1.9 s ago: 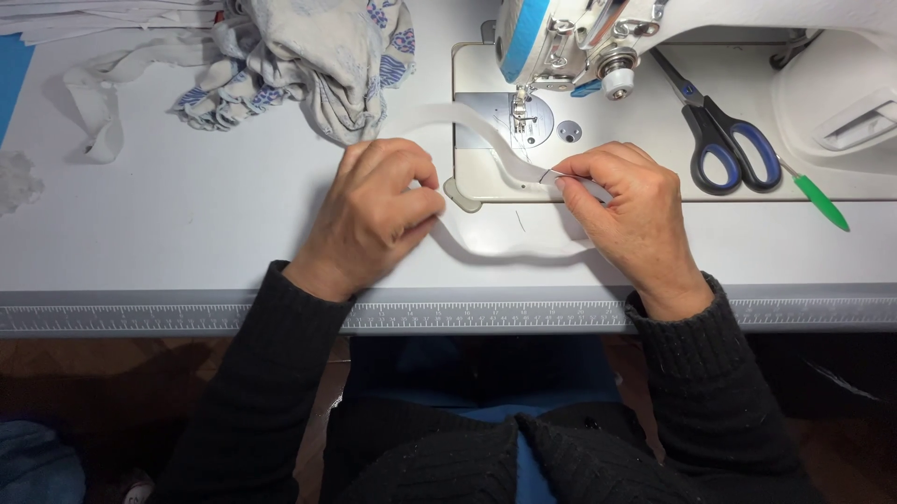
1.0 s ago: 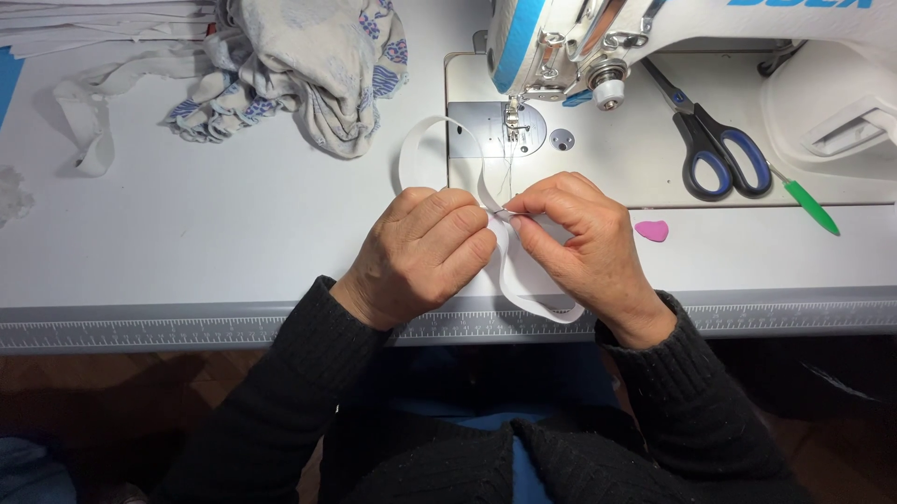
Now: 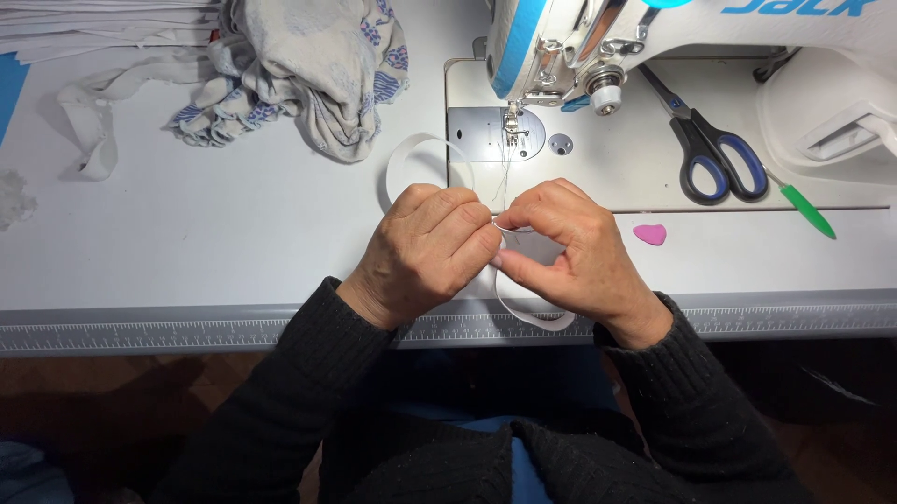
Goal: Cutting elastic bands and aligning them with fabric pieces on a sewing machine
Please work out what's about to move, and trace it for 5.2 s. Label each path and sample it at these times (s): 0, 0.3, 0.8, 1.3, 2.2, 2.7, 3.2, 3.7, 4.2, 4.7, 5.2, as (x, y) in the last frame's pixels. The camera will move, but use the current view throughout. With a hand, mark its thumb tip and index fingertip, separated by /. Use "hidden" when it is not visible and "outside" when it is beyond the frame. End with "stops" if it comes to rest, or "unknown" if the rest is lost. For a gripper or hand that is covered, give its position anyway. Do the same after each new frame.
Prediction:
white elastic band loop: (498, 224) (502, 227) (524, 216) (533, 218) (547, 227) (520, 264) (519, 308) (516, 307) (516, 314) (511, 311) (503, 297)
left hand: (503, 224)/(492, 235) (510, 222)/(497, 233) (469, 225)/(430, 173) (435, 194)/(408, 196) (444, 140)/(441, 120) (445, 122)/(423, 98) (573, 220)/(570, 178) (568, 214)/(569, 216) (562, 214)/(559, 222) (562, 211)/(559, 220) (528, 191)/(533, 194)
right hand: (495, 244)/(497, 231) (509, 227)/(507, 230) (549, 226)/(542, 229) (571, 227)/(566, 233) (596, 255)/(594, 253) (549, 301)/(545, 298) (579, 226)/(577, 220) (581, 217)/(583, 224) (575, 219)/(573, 219) (573, 214)/(570, 216) (583, 219)/(578, 213)

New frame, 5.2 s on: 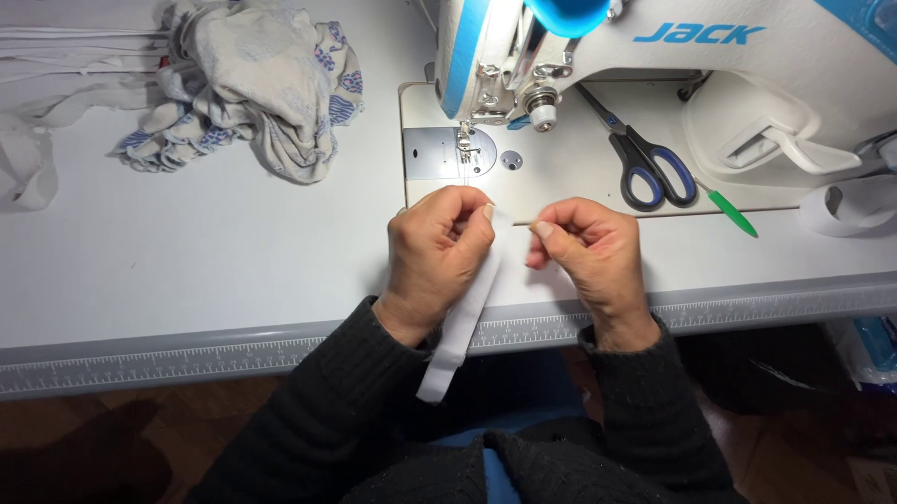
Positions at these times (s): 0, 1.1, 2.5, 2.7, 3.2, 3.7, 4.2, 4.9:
white elastic band loop: (465, 308) (504, 301) (535, 324) (538, 319) stops
pink tailor's chalk: hidden hidden hidden hidden hidden (600, 240) (506, 219) (507, 226)
left hand: (483, 205)/(488, 209) (540, 283)/(526, 193) (479, 237)/(492, 237) (488, 242)/(486, 251) (533, 304)/(521, 249) (532, 310)/(517, 247) stops
right hand: (537, 230)/(533, 225) (535, 225)/(534, 218) (547, 226)/(542, 221) (546, 223)/(541, 218) (578, 222)/(576, 211) (593, 246)/(591, 227) (510, 218)/(505, 208) (513, 217)/(509, 224)

